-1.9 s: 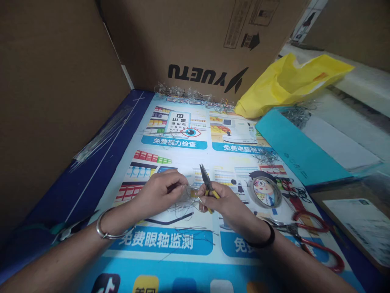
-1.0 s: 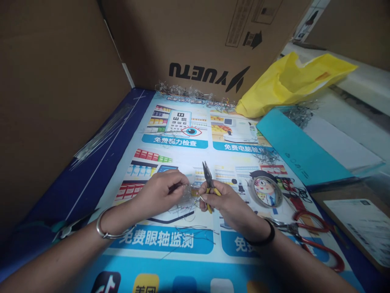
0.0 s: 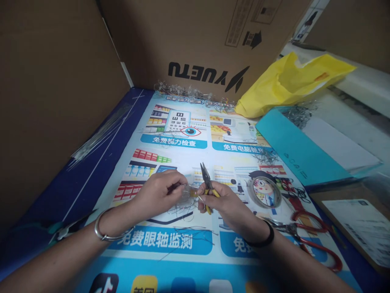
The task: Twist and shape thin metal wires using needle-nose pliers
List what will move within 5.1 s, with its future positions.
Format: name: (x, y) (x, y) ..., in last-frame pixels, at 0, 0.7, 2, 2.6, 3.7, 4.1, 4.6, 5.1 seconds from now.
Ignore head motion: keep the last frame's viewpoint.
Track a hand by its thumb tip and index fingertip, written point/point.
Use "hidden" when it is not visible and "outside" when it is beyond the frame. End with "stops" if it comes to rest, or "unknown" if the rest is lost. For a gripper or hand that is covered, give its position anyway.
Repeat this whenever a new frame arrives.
yellow-handled needle-nose pliers: (208, 183) (209, 182) (212, 179) (211, 179) (208, 177) (208, 178) (202, 184) (223, 195)
twisted silver wire figure: (191, 195) (192, 195) (195, 196) (196, 197) (200, 204) (199, 205) (199, 209) (197, 211)
left hand: (181, 185)/(186, 189) (180, 186)/(186, 188) (187, 191)/(182, 196) (188, 198)/(193, 190) (191, 193)/(198, 197) (200, 191)/(194, 200) (196, 194)/(198, 196) (194, 198)/(192, 200)
right hand: (200, 195)/(200, 193) (200, 196)/(202, 193) (205, 192)/(205, 189) (206, 192)/(205, 191) (206, 190)/(203, 186) (206, 191)/(203, 188) (204, 193)/(204, 193) (221, 200)/(222, 204)

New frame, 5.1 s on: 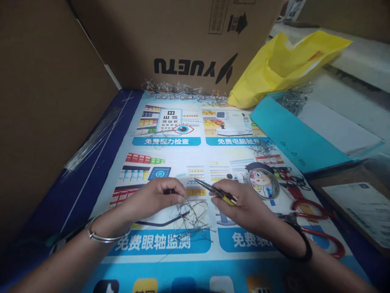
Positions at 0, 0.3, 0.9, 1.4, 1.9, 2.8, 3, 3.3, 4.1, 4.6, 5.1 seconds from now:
yellow-handled needle-nose pliers: (217, 192) (216, 214) (213, 215) (213, 213) (212, 212) (214, 214) (213, 214) (213, 217) (208, 212) stops
twisted silver wire figure: (191, 212) (189, 212) (188, 214) (189, 216) (186, 216) (184, 216) (184, 216) (184, 215) (180, 213) (180, 211) (183, 209)
left hand: (186, 198)/(185, 201) (182, 198)/(181, 201) (180, 200)/(180, 205) (181, 207)/(180, 210) (181, 199)/(180, 207) (178, 203)/(181, 208) (176, 204)/(182, 210) (176, 203)/(183, 207) (170, 200)/(178, 202) (170, 198)/(177, 201) (174, 200)/(179, 202)
right hand: (215, 198)/(217, 201) (221, 216)/(215, 216) (221, 218)/(213, 215) (219, 216)/(214, 214) (220, 216)/(214, 213) (220, 215)/(213, 212) (218, 217)/(214, 215) (216, 221)/(215, 220) (211, 218)/(210, 216) (213, 214)/(209, 213) (217, 213)/(212, 211)

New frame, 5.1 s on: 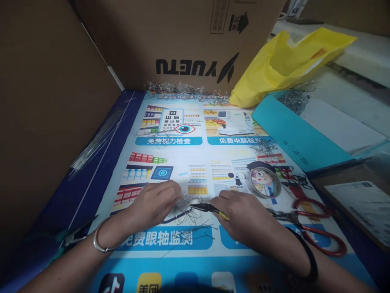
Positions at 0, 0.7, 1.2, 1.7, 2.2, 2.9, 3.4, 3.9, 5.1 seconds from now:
left hand: (176, 198)/(181, 200) (173, 199)/(181, 200) (174, 200)/(184, 203) (177, 201)/(185, 206) (175, 200)/(184, 203) (176, 201)/(183, 203) (177, 202)/(183, 202) (179, 205)/(184, 206) (179, 208)/(186, 209)
right hand: (218, 211)/(213, 209) (218, 212)/(213, 210) (219, 210)/(216, 208) (217, 214)/(215, 211) (216, 212)/(218, 213) (216, 215)/(214, 212) (220, 215)/(215, 214) (220, 210)/(217, 211) (218, 203)/(211, 196)

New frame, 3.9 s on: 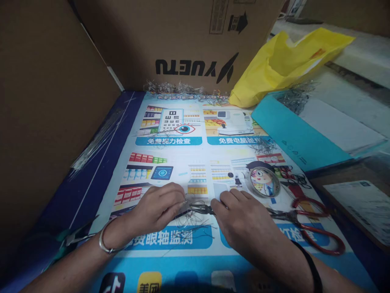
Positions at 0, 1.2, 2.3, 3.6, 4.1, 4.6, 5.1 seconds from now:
yellow-handled needle-nose pliers: (211, 210) (208, 203) (208, 202) (211, 179) stops
twisted silver wire figure: (190, 210) (189, 210) (190, 211) (160, 132) (187, 126) stops
left hand: (179, 204)/(184, 206) (179, 207)/(186, 209) (181, 205)/(187, 206) (152, 132)/(148, 132) (178, 114)/(181, 116) unknown
right hand: (220, 209)/(216, 211) (217, 203)/(211, 196) (216, 199)/(212, 198) (215, 180)/(212, 174) (213, 181)/(211, 175) stops

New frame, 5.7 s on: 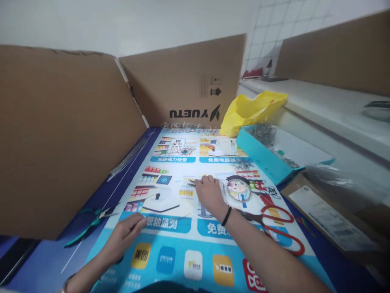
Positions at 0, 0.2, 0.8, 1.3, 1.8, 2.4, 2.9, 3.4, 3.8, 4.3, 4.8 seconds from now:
yellow-handled needle-nose pliers: (197, 185) (196, 187) (199, 188) (201, 186) (205, 190) (207, 201) (204, 196) (201, 196) (204, 197) (202, 198) (200, 195)
left hand: (148, 220)/(144, 232) (140, 225)/(139, 234) (134, 216)/(134, 224) (141, 200)/(142, 208) (152, 179)/(156, 184) (151, 182)/(153, 186) unknown

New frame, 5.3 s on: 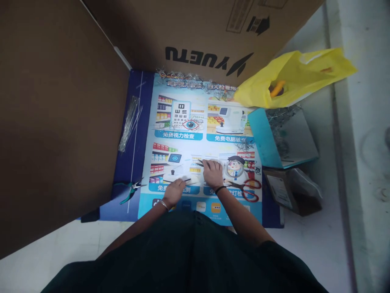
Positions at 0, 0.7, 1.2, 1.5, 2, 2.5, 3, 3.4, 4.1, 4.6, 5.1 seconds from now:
thin wire strand: (186, 184) (181, 173) (183, 173) (182, 174) (183, 176) (183, 177) (182, 172) (184, 166) stops
left hand: (185, 187)/(186, 186) (173, 176)/(172, 171) (174, 177)/(177, 176) (172, 179)/(175, 175) (173, 182)/(176, 175) (174, 175)/(175, 168) (182, 175)/(181, 170) (185, 170)/(184, 165) (176, 162)/(179, 161) (176, 168)/(178, 164) (177, 166)/(178, 167)
right hand: (206, 169)/(203, 161) (205, 168)/(203, 161) (192, 171)/(191, 171) (192, 172)/(191, 173) (190, 175)/(191, 170) (190, 180)/(187, 172) (186, 180)/(186, 174) (186, 175)/(185, 168) (191, 164)/(190, 162) (198, 165)/(197, 162) (191, 167)/(192, 164)

